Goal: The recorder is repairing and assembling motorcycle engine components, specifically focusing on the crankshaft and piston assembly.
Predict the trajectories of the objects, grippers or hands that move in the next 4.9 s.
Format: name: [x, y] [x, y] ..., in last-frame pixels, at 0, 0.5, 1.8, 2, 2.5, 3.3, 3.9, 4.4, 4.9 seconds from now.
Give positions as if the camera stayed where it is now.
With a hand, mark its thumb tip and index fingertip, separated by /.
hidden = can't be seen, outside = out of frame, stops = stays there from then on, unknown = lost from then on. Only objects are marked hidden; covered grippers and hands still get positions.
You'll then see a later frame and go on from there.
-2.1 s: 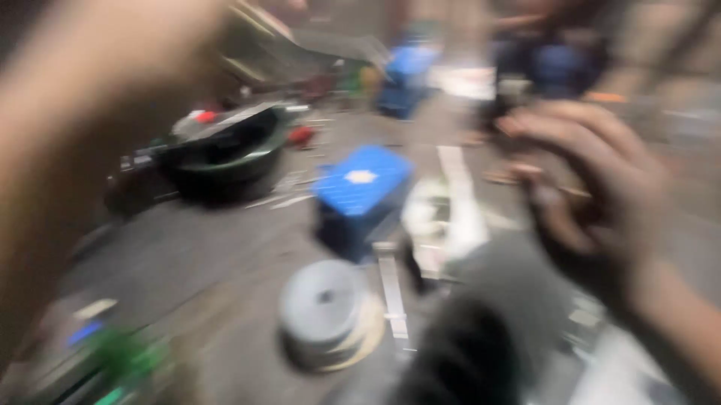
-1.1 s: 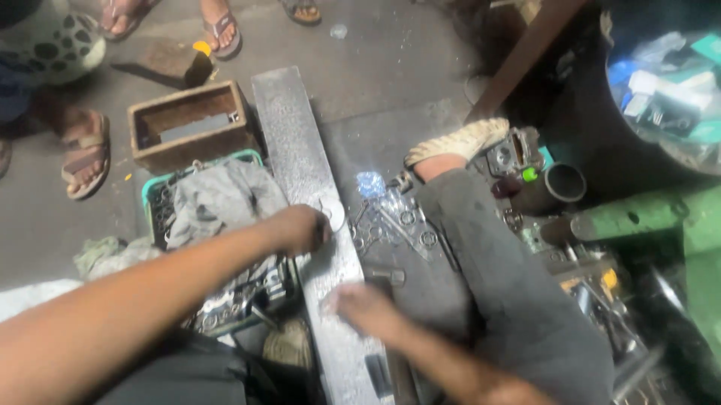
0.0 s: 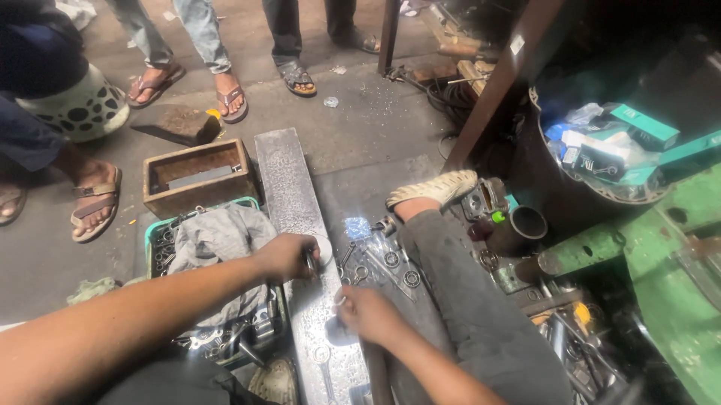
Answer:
short shiny steel crank pin: [310, 260] [346, 262] [350, 274] [332, 259] [306, 260] hidden hidden [321, 243] [323, 239]
red oil bottle with green cap: [484, 226] [484, 226] [484, 226] [484, 226] [484, 226] [490, 227] [352, 209] [339, 216] [339, 211]
left hand: [310, 276]/[312, 258] [337, 274]/[351, 252] [342, 271]/[344, 280] [329, 260]/[323, 260] [307, 263]/[297, 266] [391, 261]/[407, 226] [296, 257]/[293, 255] [315, 247]/[319, 244] [317, 238]/[323, 240]
right hand: [338, 308]/[339, 304] [359, 270]/[354, 269] [360, 274]/[355, 273] [366, 273]/[361, 274] [437, 234]/[433, 233] [479, 223]/[494, 225] [368, 231]/[369, 200] [368, 236]/[358, 209] [375, 227]/[360, 206]

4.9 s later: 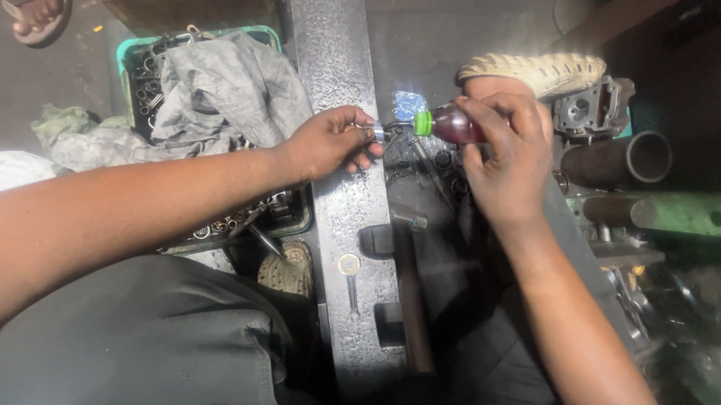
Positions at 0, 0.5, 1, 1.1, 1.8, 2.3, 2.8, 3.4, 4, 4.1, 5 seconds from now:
short shiny steel crank pin: [375, 133] [380, 132] [381, 132] [381, 130] [401, 116] [591, 155] [694, 175] [605, 122] [495, 84] [477, 79] [402, 119]
red oil bottle with green cap: [453, 124] [458, 123] [459, 123] [459, 123] [489, 114] [673, 224] [662, 218] [655, 217] [671, 200] stops
left hand: [368, 131]/[375, 134] [371, 132]/[378, 132] [373, 132]/[379, 131] [373, 132]/[379, 130] [390, 116]/[395, 118] [590, 135]/[572, 157] [695, 154]/[649, 194] [603, 93]/[577, 136] [476, 76]/[479, 88] [459, 78]/[462, 79] [398, 103]/[397, 126]
right hand: [474, 143]/[465, 107] [479, 141]/[474, 108] [481, 141]/[473, 107] [482, 140]/[475, 107] [500, 136]/[505, 94] [635, 213]/[672, 207] [646, 209]/[677, 222] [634, 211]/[654, 229] [480, 168]/[465, 147] [513, 136]/[477, 118] [468, 153]/[463, 103]

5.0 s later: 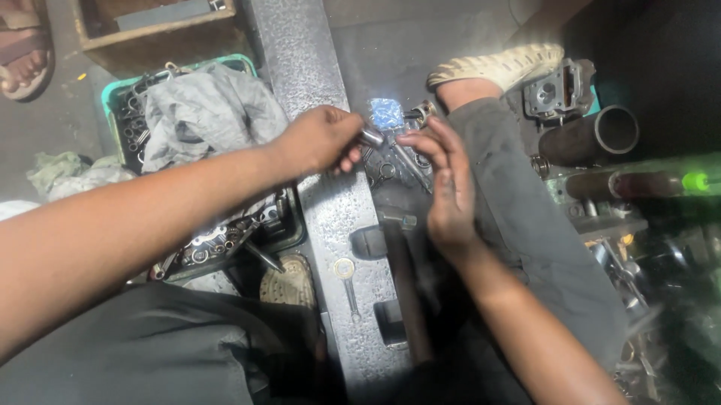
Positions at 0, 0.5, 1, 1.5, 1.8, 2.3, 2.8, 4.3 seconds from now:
short shiny steel crank pin: [371, 137] [336, 138] [296, 154] [309, 152] [315, 159] [314, 154] [312, 143] [312, 148]
steel hammer with wooden handle: [404, 279] [404, 279] [404, 279] [404, 279] [404, 279] [404, 279] [385, 275] [395, 169]
left hand: [363, 123]/[366, 144] [324, 137]/[320, 138] [288, 158]/[285, 149] [308, 159]/[295, 153] [308, 158]/[294, 151] [315, 160]/[298, 153] [310, 157]/[303, 140] [316, 160]/[310, 144]
right hand: [435, 168]/[425, 118] [366, 181]/[377, 132] [349, 186]/[349, 156] [391, 180]/[402, 141] [390, 172]/[393, 155] [373, 208]/[374, 185] [370, 257]/[371, 244] [373, 185]/[385, 141]

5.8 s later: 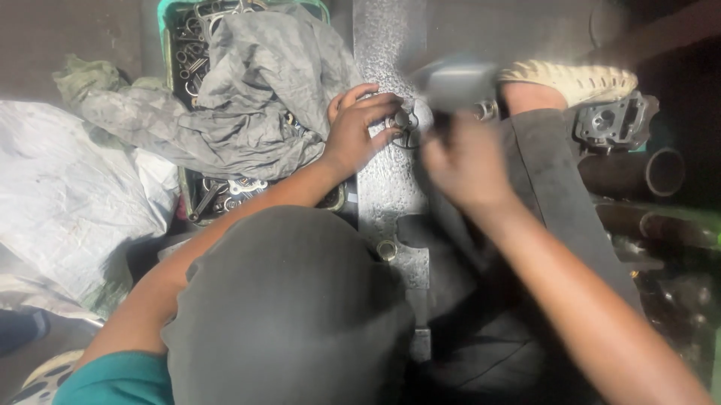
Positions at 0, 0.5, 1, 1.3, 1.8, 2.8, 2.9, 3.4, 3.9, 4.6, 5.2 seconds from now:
steel hammer with wooden handle: [456, 129] [550, 78] [570, 131] [443, 167] [555, 114] [470, 162] [528, 109] [464, 199] [443, 186] [439, 179] [488, 240]
left hand: [397, 136]/[400, 113] [400, 138]/[402, 116] [399, 140]/[402, 118] [399, 141]/[402, 119] [401, 141]/[404, 121] [391, 139]/[398, 118] [394, 141]/[399, 120] [396, 139]/[400, 118] [395, 142]/[400, 118] [395, 142]/[400, 119] [369, 260]/[375, 254]
right hand: [429, 136]/[440, 109] [466, 115]/[488, 81] [525, 111]/[536, 90] [418, 148]/[435, 123] [504, 110]/[522, 86] [434, 161]/[448, 124] [445, 144]/[470, 102] [436, 182]/[453, 147] [416, 168]/[432, 137] [417, 167]/[432, 140] [458, 216]/[464, 192]

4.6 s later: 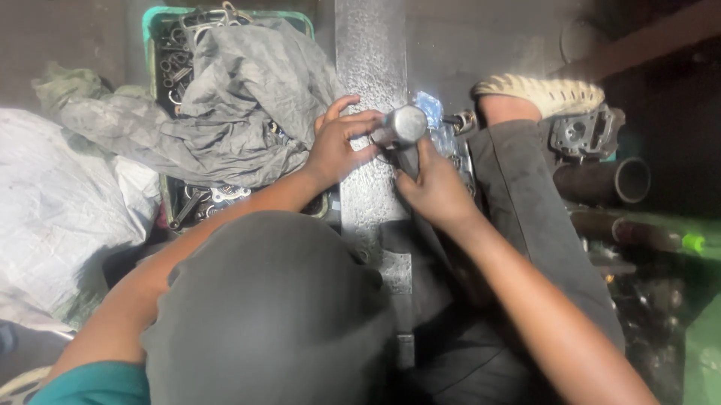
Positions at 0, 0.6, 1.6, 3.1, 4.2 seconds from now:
steel connecting rod: [364, 263] [365, 267] [363, 248] [363, 248] hidden
steel hammer with wooden handle: [419, 186] [463, 243] [421, 182] [471, 160] [431, 197]
left hand: [378, 150]/[382, 128] [352, 265]/[358, 260] [381, 154]/[382, 136] stops
right hand: [399, 174]/[413, 149] [439, 222]/[444, 199] [397, 172]/[416, 141] [439, 150]/[455, 128] [407, 176]/[418, 153]

